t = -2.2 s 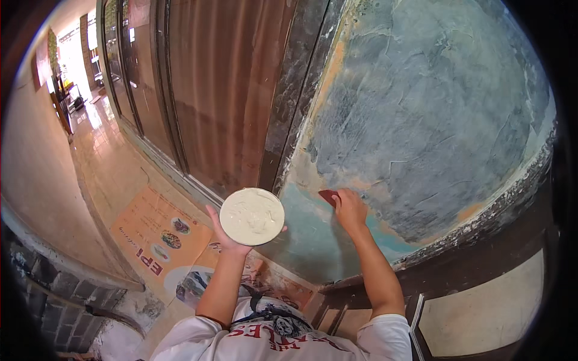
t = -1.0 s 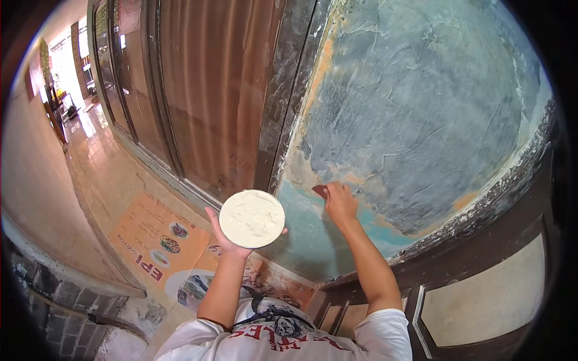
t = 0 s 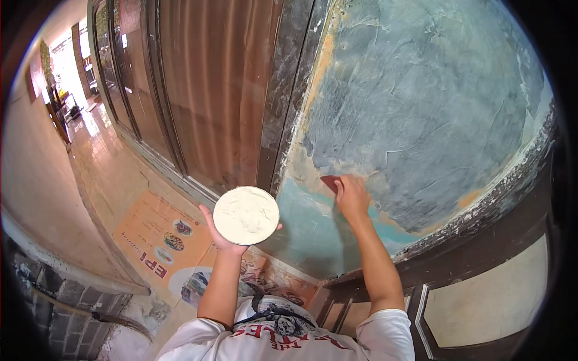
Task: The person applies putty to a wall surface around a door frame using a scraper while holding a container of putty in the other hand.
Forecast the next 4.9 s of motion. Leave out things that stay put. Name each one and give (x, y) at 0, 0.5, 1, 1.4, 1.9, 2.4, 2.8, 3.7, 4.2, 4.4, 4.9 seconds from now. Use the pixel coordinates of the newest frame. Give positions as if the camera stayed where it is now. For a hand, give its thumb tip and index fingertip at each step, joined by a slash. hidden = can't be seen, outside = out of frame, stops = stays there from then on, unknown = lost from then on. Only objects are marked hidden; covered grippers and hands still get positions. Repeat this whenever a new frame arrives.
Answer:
round container of white putty: (246, 216) (248, 216) (249, 217) (252, 217) (268, 213) (271, 209) (278, 210) (277, 210) (279, 213) (277, 216) (267, 217)
red plastic scraper: (331, 182) (329, 179) (332, 182) (334, 187) (333, 195) (328, 203) (331, 196) (321, 193) (327, 185) (334, 183) (333, 193)
left hand: (199, 206)/(241, 188) (202, 206)/(242, 187) (204, 206)/(243, 188) (205, 205)/(248, 187) (220, 197)/(265, 184) (219, 192)/(270, 175) (226, 190)/(277, 176) (229, 189)/(278, 178) (231, 192)/(279, 181) (232, 198)/(277, 187) (222, 202)/(263, 190)
right hand: (337, 182)/(339, 180) (336, 180)/(339, 178) (338, 182)/(341, 181) (339, 188)/(342, 186) (353, 205)/(347, 198) (340, 221)/(331, 212) (336, 218)/(329, 210) (329, 212)/(320, 202) (338, 203)/(331, 193) (345, 195)/(343, 187) (339, 197)/(343, 194)

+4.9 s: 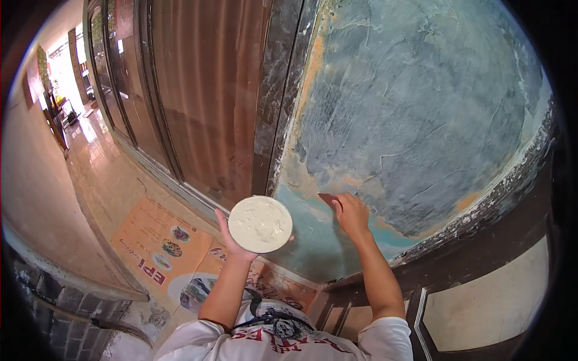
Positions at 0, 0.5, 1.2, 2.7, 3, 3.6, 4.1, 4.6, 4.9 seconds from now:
round container of white putty: (260, 225) (259, 225) (257, 227) (262, 217) (276, 221) (297, 233) (277, 235) (269, 235) (270, 236)
red plastic scraper: (328, 199) (328, 198) (324, 203) (323, 214) (336, 214) (350, 214) (335, 204) (331, 200) (328, 203)
left hand: (214, 210)/(256, 197) (213, 211)/(256, 198) (211, 214)/(255, 198) (209, 204)/(259, 186) (222, 206)/(269, 189) (244, 216)/(299, 199) (228, 225)/(273, 206) (220, 228)/(260, 207) (222, 228)/(266, 207)
right hand: (334, 202)/(338, 200) (335, 201)/(337, 198) (331, 203)/(334, 201) (340, 232)/(330, 224) (345, 237)/(338, 229) (362, 230)/(356, 223) (342, 208)/(345, 206) (337, 203)/(339, 200) (334, 204)/(337, 202)

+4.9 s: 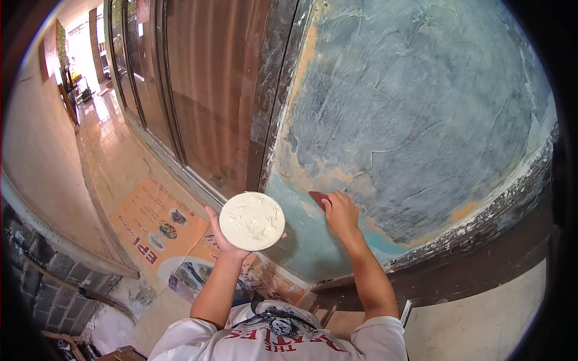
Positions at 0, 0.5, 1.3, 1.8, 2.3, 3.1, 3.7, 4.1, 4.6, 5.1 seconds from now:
round container of white putty: (252, 221) (251, 222) (249, 224) (248, 225) (247, 225) (250, 225) (250, 228) (252, 226) (253, 228) (258, 231)
red plastic scraper: (319, 198) (320, 199) (323, 193) (323, 197) (322, 195) (325, 196) (328, 188) (310, 217) (309, 218) (305, 217)
right hand: (324, 200)/(328, 198) (323, 200)/(327, 199) (328, 196)/(332, 195) (330, 199)/(333, 197) (327, 198)/(331, 195) (332, 197)/(335, 196) (335, 192)/(339, 189) (331, 231)/(324, 223) (320, 242)/(311, 232) (314, 240)/(306, 229)

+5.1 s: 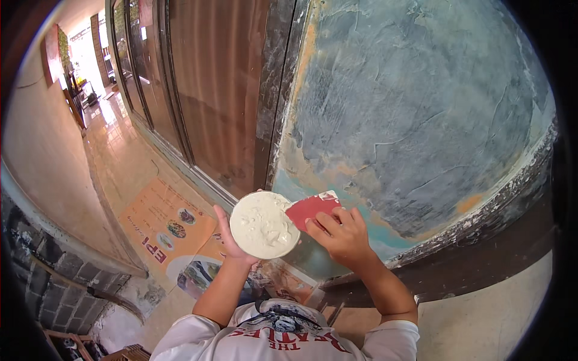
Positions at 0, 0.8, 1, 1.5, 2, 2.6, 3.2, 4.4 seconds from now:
red plastic scraper: (311, 210) (319, 209) (323, 206) (332, 199) (332, 197) (332, 197) (330, 200) (329, 205)
right hand: (320, 233)/(311, 222) (328, 233)/(321, 221) (332, 226)/(326, 216) (341, 207)/(342, 204) (339, 205)/(341, 204) (338, 207)/(339, 204) (337, 207)/(338, 205) (338, 217)/(338, 211)

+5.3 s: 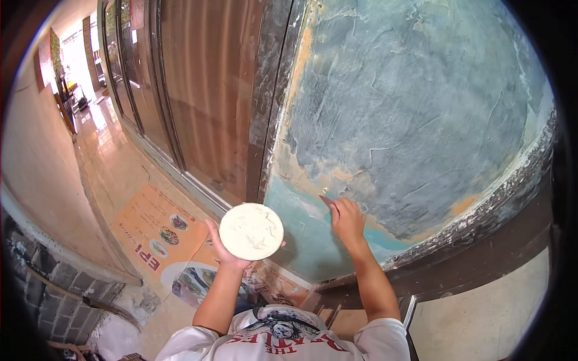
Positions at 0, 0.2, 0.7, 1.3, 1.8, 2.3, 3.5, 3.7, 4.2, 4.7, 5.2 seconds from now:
round container of white putty: (251, 232) (250, 232) (247, 233) (250, 233) (253, 234) (249, 234) (245, 234) (247, 233) (242, 234) stops
red plastic scraper: (327, 201) (332, 194) (332, 194) (334, 192) (324, 208) (326, 204) (325, 201) (328, 200) (332, 202) (334, 196) (328, 193)
left hand: (205, 220)/(247, 203) (204, 221)/(247, 204) (201, 221)/(243, 204) (204, 221)/(247, 206) (206, 220)/(251, 206) (203, 222)/(247, 206) (199, 223)/(243, 205) (201, 221)/(244, 204) (197, 224)/(240, 207) (190, 226)/(233, 207) (190, 225)/(234, 204)

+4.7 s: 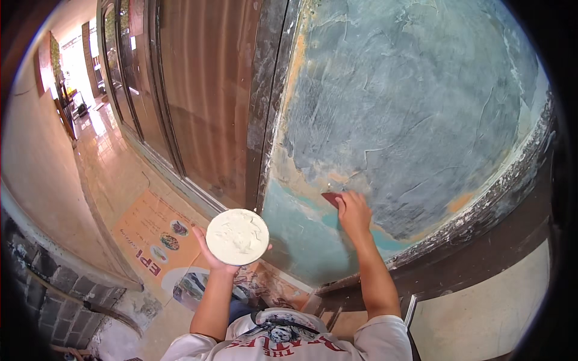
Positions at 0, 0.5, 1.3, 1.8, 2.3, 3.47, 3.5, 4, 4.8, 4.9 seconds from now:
red plastic scraper: (331, 199) (326, 196) (339, 194) (335, 193) (338, 188) (342, 208) (341, 208) (335, 209) (338, 206) (339, 207)
right hand: (337, 200)/(340, 196) (333, 198)/(335, 196) (346, 196)/(348, 192) (343, 193)/(346, 190) (345, 188)/(349, 187) (347, 203)/(351, 200) (348, 203)/(352, 200) (342, 208)/(345, 206) stops

